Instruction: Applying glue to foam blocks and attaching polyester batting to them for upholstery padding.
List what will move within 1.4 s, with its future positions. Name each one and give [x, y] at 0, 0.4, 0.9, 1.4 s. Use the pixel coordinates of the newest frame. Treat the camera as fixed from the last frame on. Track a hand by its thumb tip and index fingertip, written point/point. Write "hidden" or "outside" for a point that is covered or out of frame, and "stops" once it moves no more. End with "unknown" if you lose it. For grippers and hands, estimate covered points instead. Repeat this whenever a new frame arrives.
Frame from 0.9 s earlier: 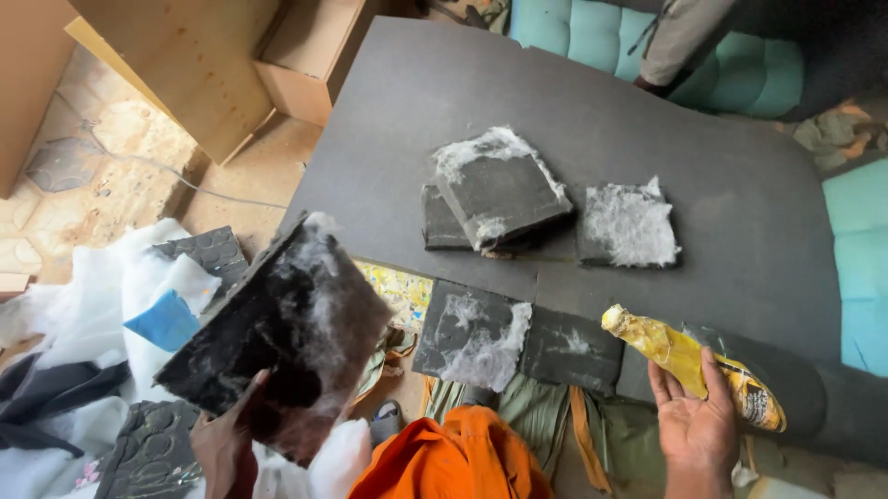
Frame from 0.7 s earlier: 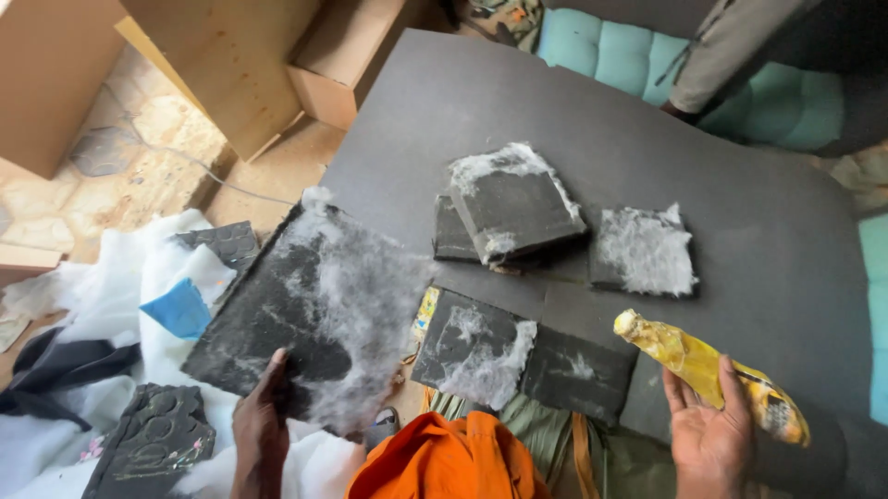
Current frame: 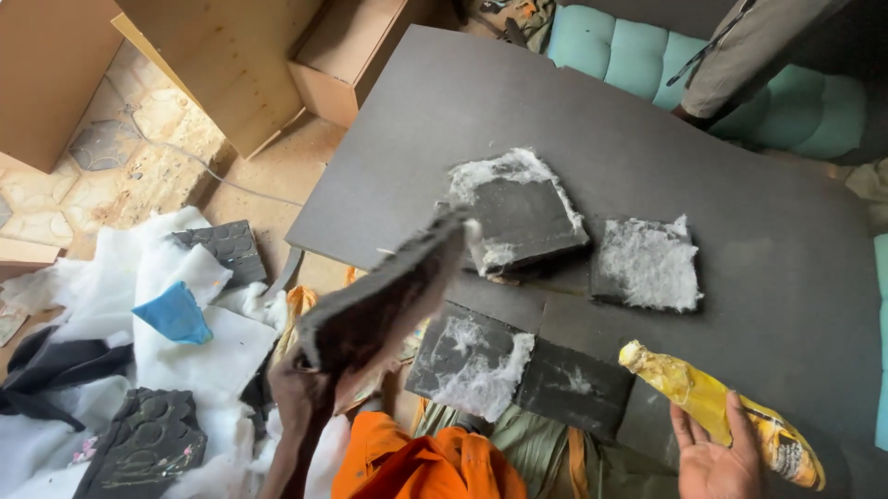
large dark foam block with white batting: [384, 295] [359, 317] [308, 270] [330, 279]
yellow glue bottle: [719, 410] [648, 387] [637, 392] [601, 389]
left hand: [336, 360]/[322, 350] [340, 351]/[348, 324] [272, 321]/[278, 331] [268, 317]/[286, 315]
right hand: [736, 406]/[726, 393] [666, 379]/[655, 370] [657, 388]/[648, 373] [624, 389]/[614, 376]

